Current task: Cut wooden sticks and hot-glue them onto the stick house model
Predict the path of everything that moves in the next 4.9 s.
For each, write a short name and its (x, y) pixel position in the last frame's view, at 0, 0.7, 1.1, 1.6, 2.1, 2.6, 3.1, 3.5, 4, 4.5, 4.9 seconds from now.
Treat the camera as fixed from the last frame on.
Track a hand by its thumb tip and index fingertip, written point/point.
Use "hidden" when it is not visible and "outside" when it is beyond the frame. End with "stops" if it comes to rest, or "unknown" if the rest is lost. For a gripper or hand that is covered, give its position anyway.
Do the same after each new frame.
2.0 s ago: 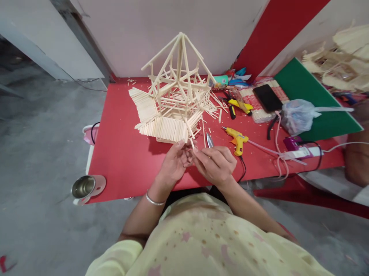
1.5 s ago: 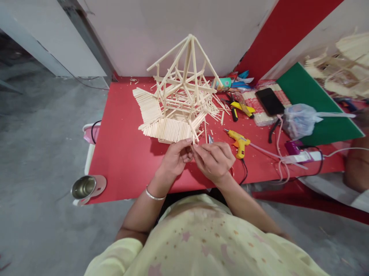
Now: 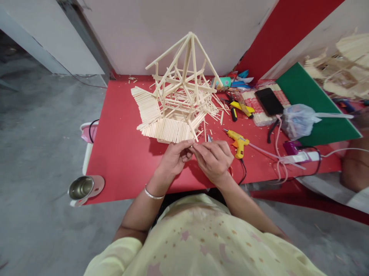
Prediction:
yellow and red handled scissors: (209, 139) (220, 160) (231, 163) (236, 167) (232, 168) (227, 170) (223, 169) (226, 167) (223, 169) (222, 157) (218, 145)
short wooden stick: (192, 143) (205, 154) (208, 155) (212, 155) (212, 156) (207, 156) (206, 156) (209, 155) (210, 152) (205, 153) (200, 151)
left hand: (195, 141)/(191, 146) (208, 160)/(204, 158) (212, 158)/(208, 154) (218, 157)/(215, 157) (215, 157)/(215, 155) (209, 158)/(211, 159) (209, 157)/(210, 158) (212, 155)/(212, 159) (215, 154)/(210, 153) (209, 154)/(203, 154) (205, 155)/(201, 155)
right hand: (194, 151)/(192, 145) (218, 169)/(223, 159) (220, 171)/(227, 155) (216, 169)/(221, 157) (215, 169)/(218, 159) (210, 173)/(217, 159) (209, 173)/(214, 160) (211, 170)/(215, 160) (210, 169)/(213, 162) (219, 162)/(219, 156) (204, 163)/(197, 158)

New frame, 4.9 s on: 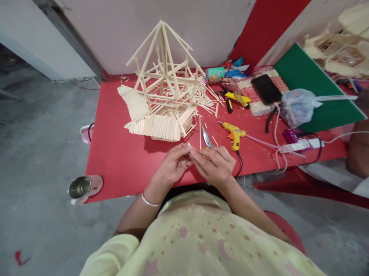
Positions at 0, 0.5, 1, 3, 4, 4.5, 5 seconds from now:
yellow hot glue gun: (235, 133) (235, 133) (235, 133) (252, 113) (200, 116) stops
short wooden stick: (190, 146) (182, 137) (182, 138) (179, 143) stops
left hand: (193, 149)/(191, 150) (176, 133)/(180, 137) (181, 133)/(180, 138) (181, 149)/(179, 149) stops
right hand: (194, 157)/(188, 153) (185, 148)/(179, 143) (185, 146)/(181, 142) (237, 134)/(245, 124) (210, 124)/(213, 111) (209, 124)/(212, 115) (211, 121)/(213, 112)

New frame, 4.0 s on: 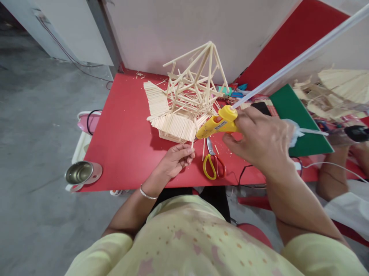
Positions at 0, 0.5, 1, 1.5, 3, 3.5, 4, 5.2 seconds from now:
yellow hot glue gun: (219, 123) (218, 123) (219, 122) (221, 118) (215, 121) (278, 137) (239, 154) (240, 152)
left hand: (194, 151)/(190, 150) (194, 151)/(190, 150) (194, 150)/(191, 150) (196, 147)/(193, 147) (197, 147)/(194, 147) (196, 151)/(193, 150) (200, 153)/(194, 155) (193, 143)/(193, 148)
right hand: (229, 131)/(233, 121) (228, 131)/(231, 124) (230, 129)/(232, 122) (233, 124)/(232, 114) (232, 121)/(225, 108) (252, 149)/(272, 147) (241, 162)/(242, 164) (199, 152)/(198, 150)

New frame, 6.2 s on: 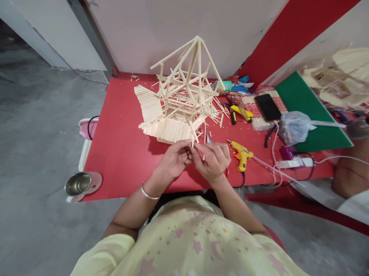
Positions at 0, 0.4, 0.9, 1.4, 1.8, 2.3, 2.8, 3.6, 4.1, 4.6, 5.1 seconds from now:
left hand: (191, 142)/(189, 144) (192, 142)/(190, 144) (191, 141)/(190, 144) (192, 142)/(191, 144) (192, 142)/(191, 145) (190, 140)/(188, 143) (189, 140)/(188, 143) (190, 143)/(187, 145) (187, 142)/(188, 145) (192, 161)/(199, 161) (209, 154)/(206, 156)
right hand: (193, 149)/(196, 146) (193, 149)/(196, 145) (192, 149)/(195, 145) (193, 149)/(196, 145) (194, 149)/(196, 145) (194, 149)/(192, 145) (193, 149)/(192, 144) (194, 152)/(191, 143) (196, 156)/(193, 147) (216, 161)/(213, 155) (216, 168)/(215, 157)

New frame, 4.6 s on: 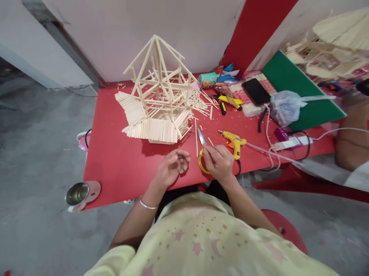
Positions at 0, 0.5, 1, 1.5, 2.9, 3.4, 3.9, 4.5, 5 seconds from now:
left hand: (179, 155)/(188, 155) (201, 147)/(199, 150) (200, 141)/(198, 142) (202, 138)/(203, 139) unknown
right hand: (205, 153)/(202, 147) (210, 160)/(207, 149) (215, 146)/(212, 146) (208, 114)/(207, 110) (209, 136)/(204, 132) (178, 139)/(180, 134) (186, 128)/(187, 129) (202, 135)/(200, 145) (200, 134)/(198, 138)

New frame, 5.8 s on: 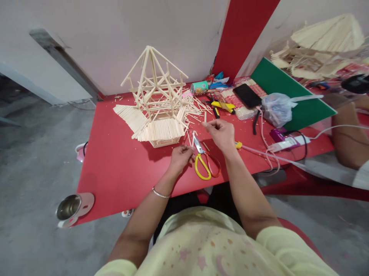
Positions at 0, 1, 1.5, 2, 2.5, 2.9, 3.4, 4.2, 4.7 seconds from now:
short wooden stick: (192, 149) hidden hidden (184, 144) (186, 144) (186, 143) (188, 143) hidden hidden
short wooden stick: hidden hidden hidden hidden hidden (202, 112) (203, 116) (182, 137) (183, 139)
left hand: (197, 147)/(194, 152) (194, 145)/(189, 139) unknown
right hand: (204, 122)/(206, 129) (209, 116)/(210, 116) (211, 107)/(211, 106) (207, 108)/(207, 106) (207, 108)/(206, 108) (205, 114)/(204, 113) (202, 118)/(202, 121) (182, 144)/(187, 135) (186, 144)/(185, 140)

